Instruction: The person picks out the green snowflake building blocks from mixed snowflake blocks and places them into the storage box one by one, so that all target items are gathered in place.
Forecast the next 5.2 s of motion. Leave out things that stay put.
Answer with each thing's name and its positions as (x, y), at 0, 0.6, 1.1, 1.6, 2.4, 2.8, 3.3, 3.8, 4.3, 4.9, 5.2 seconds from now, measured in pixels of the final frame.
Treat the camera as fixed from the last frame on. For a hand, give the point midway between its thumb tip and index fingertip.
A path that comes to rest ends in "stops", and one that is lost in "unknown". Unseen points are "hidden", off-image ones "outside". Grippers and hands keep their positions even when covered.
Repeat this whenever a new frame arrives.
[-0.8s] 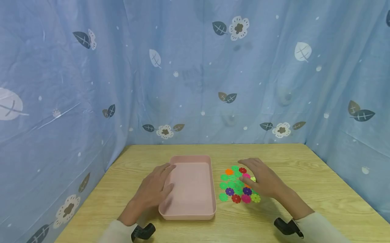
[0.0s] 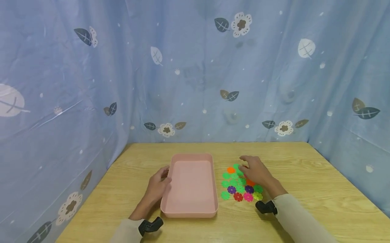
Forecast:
green snowflake block: (236, 167) (236, 167) (237, 166) (236, 166) (215, 150) (198, 152) (185, 162) (179, 173) stops
right hand: (241, 162) (238, 165) (239, 166) (238, 163) (217, 149) (199, 151) (187, 162) (181, 173) (181, 174) (182, 173) (183, 170)

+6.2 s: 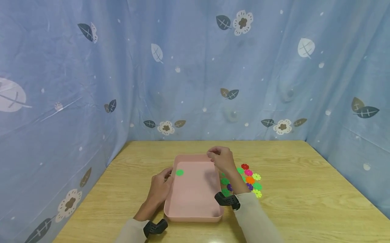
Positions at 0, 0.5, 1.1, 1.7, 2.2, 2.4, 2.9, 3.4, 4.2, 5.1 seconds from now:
green snowflake block: (240, 171) hidden hidden (239, 171) (238, 162) (233, 156) (214, 153) (196, 160) (188, 172) (187, 174)
right hand: (208, 154) (228, 159) (238, 168) (241, 170) (238, 163) (234, 157) (215, 151) (198, 159) (190, 171) (188, 172)

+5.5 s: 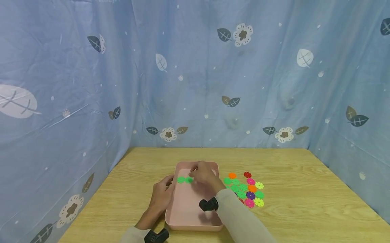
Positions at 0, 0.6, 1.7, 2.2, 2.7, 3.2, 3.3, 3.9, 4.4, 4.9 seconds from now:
green snowflake block: (235, 182) (235, 182) (235, 182) (235, 182) (235, 181) (235, 181) (235, 181) (230, 168) (210, 165) (199, 175)
right hand: (191, 175) (200, 167) (232, 170) (237, 180) (237, 183) (236, 182) (237, 182) (230, 170) (212, 165) (200, 174)

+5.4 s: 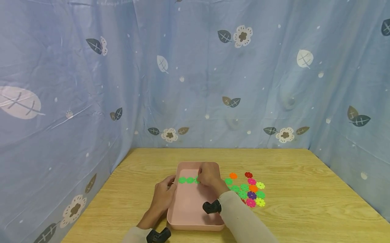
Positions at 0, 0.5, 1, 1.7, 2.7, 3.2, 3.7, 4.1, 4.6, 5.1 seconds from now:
green snowflake block: (229, 182) (229, 182) (229, 182) (229, 182) (229, 182) (228, 180) (229, 180) (229, 180) (229, 179) (220, 168)
right hand: (200, 180) (202, 181) (200, 181) (206, 171) (229, 178) (230, 182) (231, 181) (231, 181) (232, 180) (223, 168)

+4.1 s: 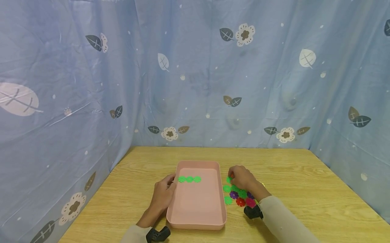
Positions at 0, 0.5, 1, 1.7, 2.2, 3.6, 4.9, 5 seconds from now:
green snowflake block: (229, 180) (229, 179) (220, 167) (206, 168) (204, 176) (204, 180) stops
right hand: (231, 180) (232, 180) (223, 168) (208, 168) (207, 176) (207, 178) (223, 178) (224, 179)

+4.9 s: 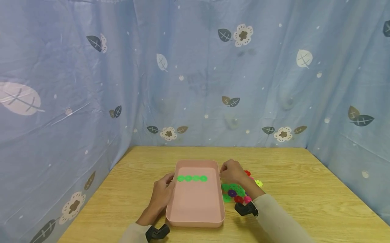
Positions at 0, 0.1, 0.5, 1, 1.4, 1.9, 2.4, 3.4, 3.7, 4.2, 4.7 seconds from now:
green snowflake block: (225, 187) (225, 187) (225, 187) (225, 186) (225, 186) (225, 182) (221, 172) (209, 174) (210, 176) stops
right hand: (222, 176) (223, 177) (225, 185) (227, 189) (227, 189) (228, 180) (223, 170) (212, 172) (213, 173) stops

